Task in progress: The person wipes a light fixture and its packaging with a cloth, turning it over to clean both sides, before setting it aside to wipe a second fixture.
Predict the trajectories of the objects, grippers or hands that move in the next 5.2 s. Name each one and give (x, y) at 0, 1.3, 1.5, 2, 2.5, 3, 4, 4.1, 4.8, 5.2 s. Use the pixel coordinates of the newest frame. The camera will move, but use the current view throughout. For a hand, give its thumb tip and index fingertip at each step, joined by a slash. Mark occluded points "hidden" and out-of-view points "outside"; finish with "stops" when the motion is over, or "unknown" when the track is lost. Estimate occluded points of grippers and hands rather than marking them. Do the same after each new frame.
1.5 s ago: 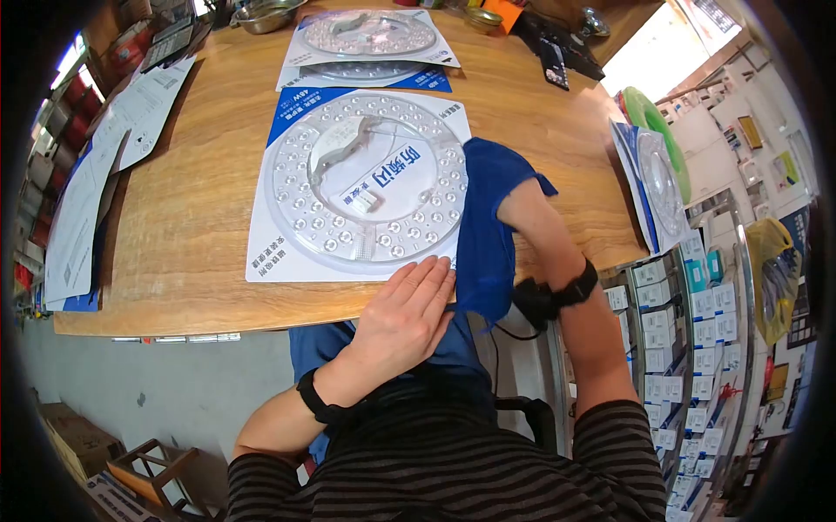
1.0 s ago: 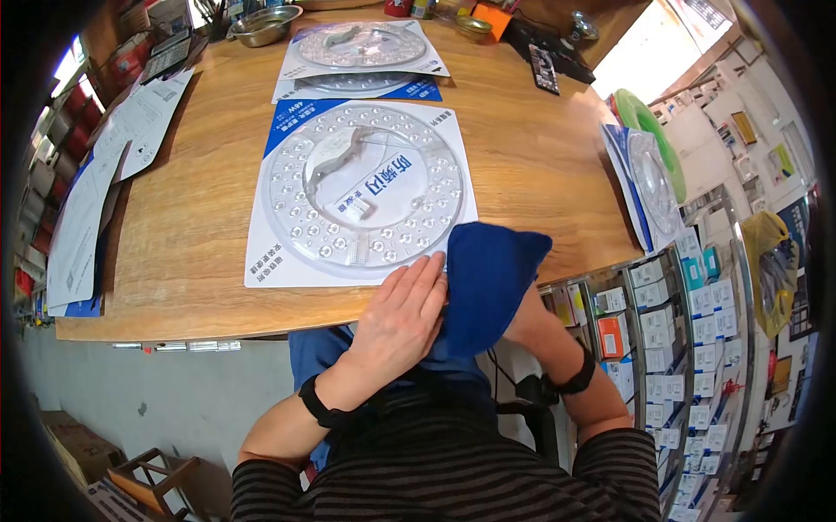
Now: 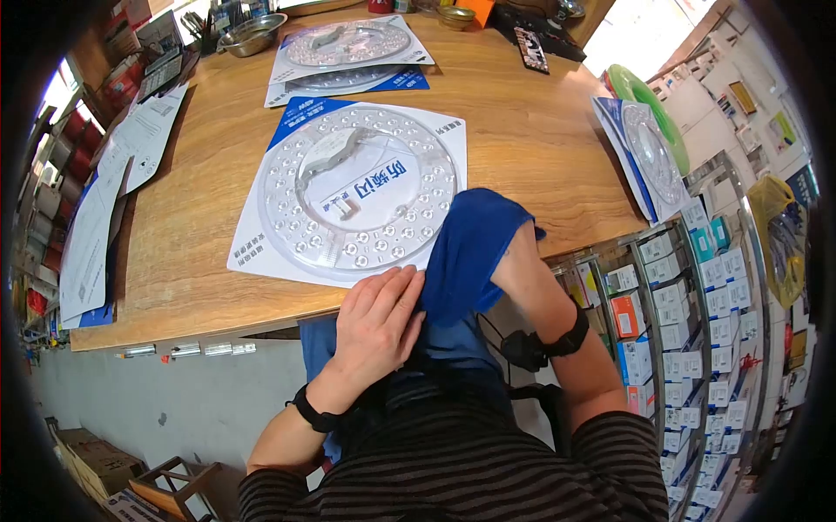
packaged round LED light fixture: (357, 184) (338, 185) (334, 186) (327, 189) (336, 190) (332, 190) (311, 202) (308, 202) (323, 201) (333, 200)
blue cloth: (470, 248) (446, 266) (447, 238) (452, 225) (464, 276) (456, 233) (438, 234) (440, 222) (454, 280) (501, 302)
left hand: (413, 314)/(423, 273) (373, 313)/(381, 281) (371, 310)/(380, 282) (356, 310)/(363, 291) (372, 314)/(376, 289) (378, 307)/(384, 282) (356, 309)/(358, 296) (355, 308)/(358, 295) (349, 312)/(358, 297) (452, 302)/(451, 253)
right hand: (453, 236)/(460, 225) (413, 290)/(422, 267) (431, 230)/(434, 218) (444, 192)/(446, 186) (425, 303)/(438, 283) (429, 245)/(436, 230) (428, 233)/(423, 211) (428, 196)/(419, 178) (425, 322)/(418, 291) (502, 303)/(497, 278)

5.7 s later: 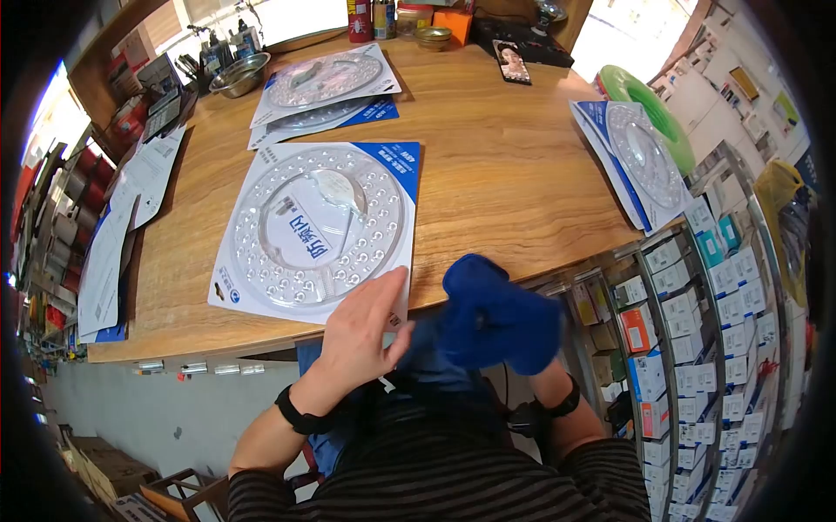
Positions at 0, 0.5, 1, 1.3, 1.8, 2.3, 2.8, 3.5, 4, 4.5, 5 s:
blue cloth: (496, 320) (496, 343) (497, 298) (376, 326) (438, 255) (429, 199) (437, 212) (373, 312) (535, 263) (408, 229) (386, 274)
left hand: (409, 327)/(406, 273) (392, 326)/(396, 301) (319, 347)/(328, 326) (324, 342)/(329, 324) (331, 340)/(330, 327) (331, 338)/(330, 326) (333, 337)/(331, 325) (331, 340)/(323, 328) (318, 352)/(299, 328) (320, 350)/(300, 328) (322, 345)/(299, 328)
right hand: (457, 323)/(452, 294) (512, 297)/(501, 277) (471, 304)/(457, 270) (352, 350)/(347, 325) (424, 233)/(428, 222) (400, 160)/(401, 160) (413, 209)/(415, 195) (346, 351)/(348, 334) (482, 281)/(483, 254) (374, 218)/(374, 199) (357, 293)/(363, 280)

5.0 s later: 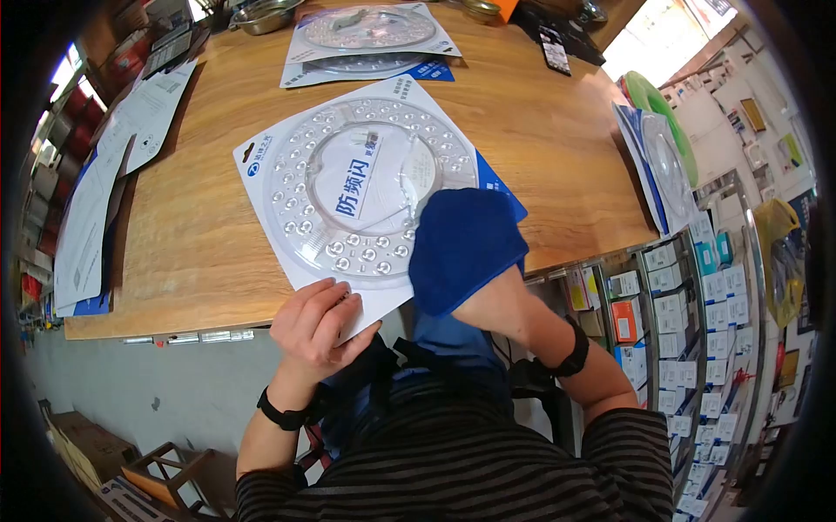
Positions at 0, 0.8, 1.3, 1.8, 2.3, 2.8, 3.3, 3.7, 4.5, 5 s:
blue cloth: (464, 244) (486, 240) (487, 232) (486, 232) (458, 249) (475, 261) (449, 260) (434, 274) (463, 277) (409, 267)
right hand: (427, 262)/(436, 248) (460, 238)/(467, 220) (460, 238)/(464, 218) (460, 241)/(466, 216) (429, 274)/(423, 258) (436, 279)/(443, 264) (413, 278)/(419, 264) (399, 303)/(405, 289) (429, 293)/(434, 265) (379, 288)/(381, 274)

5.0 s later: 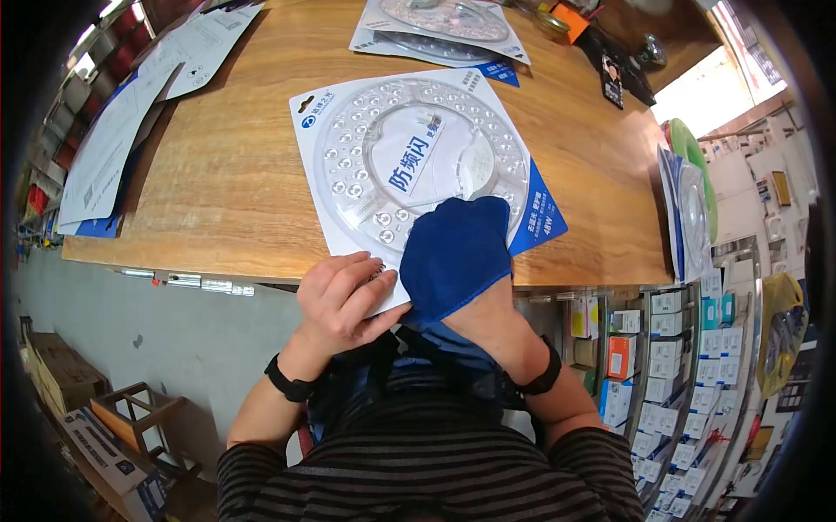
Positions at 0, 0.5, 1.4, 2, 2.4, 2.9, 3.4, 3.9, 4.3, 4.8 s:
packaged round LED light fixture: (421, 163) (418, 161) (416, 161) (419, 162) (425, 162) (428, 163) (433, 164) (435, 155) (447, 156) (450, 169)
blue cloth: (456, 254) (468, 266) (457, 273) (365, 213) (403, 239) (537, 264) (538, 227) (526, 259) (556, 279) (598, 270)
left hand: (402, 302)/(388, 276) (400, 300)/(386, 278) (395, 300)/(380, 285) (384, 304)/(367, 295) (387, 302)/(370, 289) (387, 303)/(380, 284) (399, 307)/(386, 287) (363, 268)/(367, 252) (485, 286)/(496, 233) (450, 296)/(452, 271)
right hand: (421, 269)/(426, 256) (439, 286)/(435, 258) (420, 307)/(415, 261) (351, 242)/(343, 223) (382, 279)/(381, 255) (508, 268)/(514, 239) (546, 206)/(545, 202) (499, 269)/(510, 258) (522, 277)/(542, 240) (580, 249)/(590, 224)

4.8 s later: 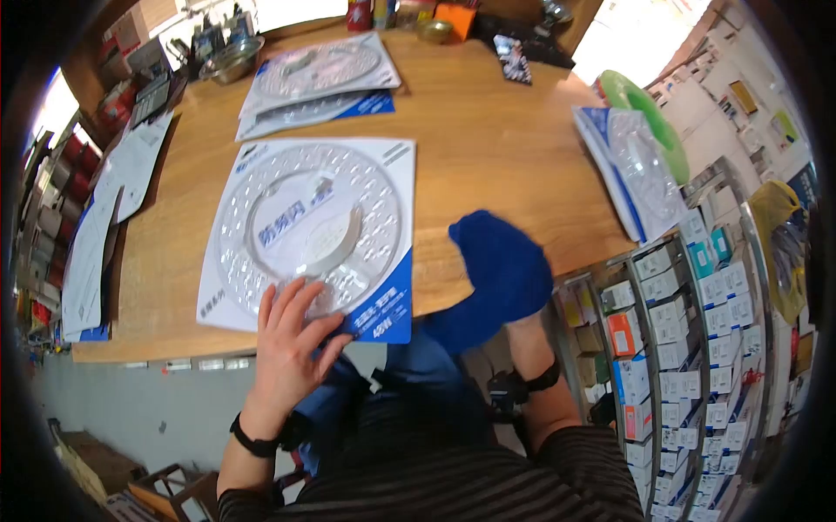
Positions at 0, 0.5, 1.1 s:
packaged round LED light fixture: (310, 230) (300, 229) (289, 232)
blue cloth: (499, 274) (394, 266) (388, 269)
right hand: (471, 259)/(473, 229) (370, 268)/(371, 254) (366, 286)/(364, 259)

